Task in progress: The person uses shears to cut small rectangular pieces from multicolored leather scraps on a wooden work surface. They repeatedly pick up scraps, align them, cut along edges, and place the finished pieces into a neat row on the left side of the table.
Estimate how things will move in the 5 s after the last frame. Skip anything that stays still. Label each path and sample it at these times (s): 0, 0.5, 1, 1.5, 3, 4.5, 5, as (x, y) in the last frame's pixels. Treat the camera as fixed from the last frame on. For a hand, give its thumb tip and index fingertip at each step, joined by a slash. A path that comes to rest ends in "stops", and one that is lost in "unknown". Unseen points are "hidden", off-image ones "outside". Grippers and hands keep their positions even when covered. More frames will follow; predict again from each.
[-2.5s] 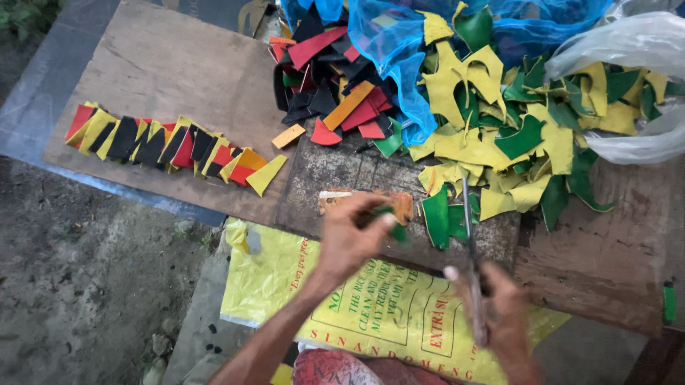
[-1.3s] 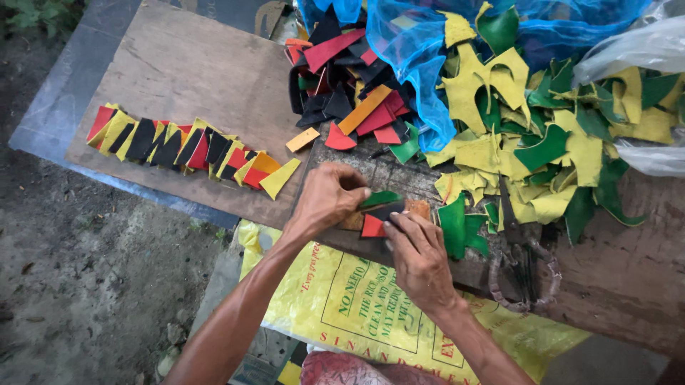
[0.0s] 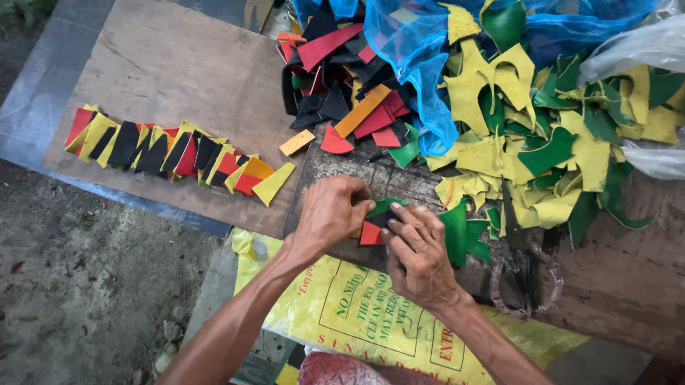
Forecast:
small green and yellow leather piece: (385, 206) (386, 203) (387, 204) (392, 214) (273, 169) (259, 163) (272, 173)
red and black leather piece: (374, 230) (377, 228) (378, 230) (387, 229) (275, 184) (255, 167) (255, 167)
left hand: (373, 206)/(367, 200) (365, 218)/(363, 201) (374, 217)/(376, 200) (369, 242)/(376, 225) (262, 180)/(256, 169) (255, 180)/(240, 173) (262, 183)/(247, 173)
right hand: (391, 243)/(386, 229) (397, 246)/(389, 229) (394, 242)/(388, 229) (390, 243)/(388, 228) (382, 235)/(393, 207) (384, 231)/(392, 211) (384, 230)/(387, 214)

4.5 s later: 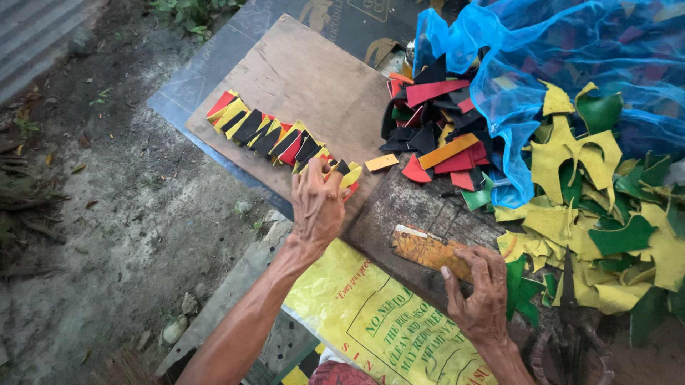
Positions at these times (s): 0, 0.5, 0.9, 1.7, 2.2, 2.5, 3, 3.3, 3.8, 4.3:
small green and yellow leather piece: (351, 176) (361, 187) (356, 191) stops
worn orange rectangular block: (433, 253) (433, 249) (435, 253) (458, 248) (458, 252) (461, 255) (448, 255) stops
large yellow and green leather scrap: (598, 158) (598, 158) (598, 158) (622, 134) (621, 84) hidden hidden hidden hidden hidden
blue mesh bag of scraps: (578, 62) (578, 62) (578, 62) (578, 62) (578, 62) (578, 62) (628, 32) (658, 28) (633, 25) (627, 28)
pile of red and black leather scraps: (437, 125) (437, 125) (437, 125) (437, 125) (437, 125) (437, 125) (437, 125) (462, 118) (465, 96) (481, 91)
left hand: (346, 189)/(337, 179) (354, 192)/(346, 180) (450, 192)/(462, 156) (446, 229)/(443, 218) (448, 233)/(448, 227) (448, 232)/(452, 223) (444, 225)/(445, 214) (462, 180)/(448, 123) (494, 157)/(476, 96) (500, 151)/(501, 89)
right hand: (446, 270)/(459, 253) (447, 269)/(454, 254) (448, 274)/(454, 259) (585, 151)/(596, 137) (638, 86)/(644, 80) (550, 167)/(551, 155) (572, 132)/(598, 103) (519, 119)/(513, 108) (505, 98)/(500, 83) (527, 78)/(545, 64)

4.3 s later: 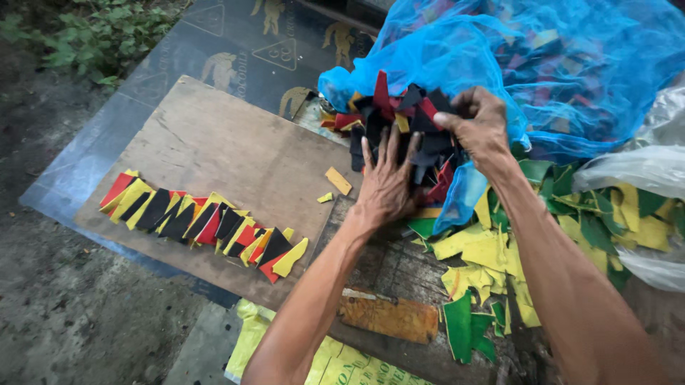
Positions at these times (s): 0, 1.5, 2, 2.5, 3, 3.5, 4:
red and black leather rectangle: hidden (388, 334) (387, 333) (387, 333) (397, 328) (394, 347) (399, 353)
worn orange rectangular block: (389, 315) (382, 329) (378, 329) (379, 329) stops
blue mesh bag of scraps: (514, 70) (542, 171) stops
pile of red and black leather scraps: (398, 134) (397, 173) stops
left hand: (427, 190)/(415, 132) (361, 345)/(374, 295) (360, 334)/(359, 280) (350, 311)/(351, 276) (350, 319)/(342, 285) (395, 349)/(389, 321) (391, 352)/(393, 318)
right hand: (438, 117)/(452, 102) (393, 354)/(407, 319) (394, 355)/(409, 325) (396, 352)/(410, 321) (412, 350)/(419, 340) (406, 364)/(412, 355) (409, 370)/(412, 354)

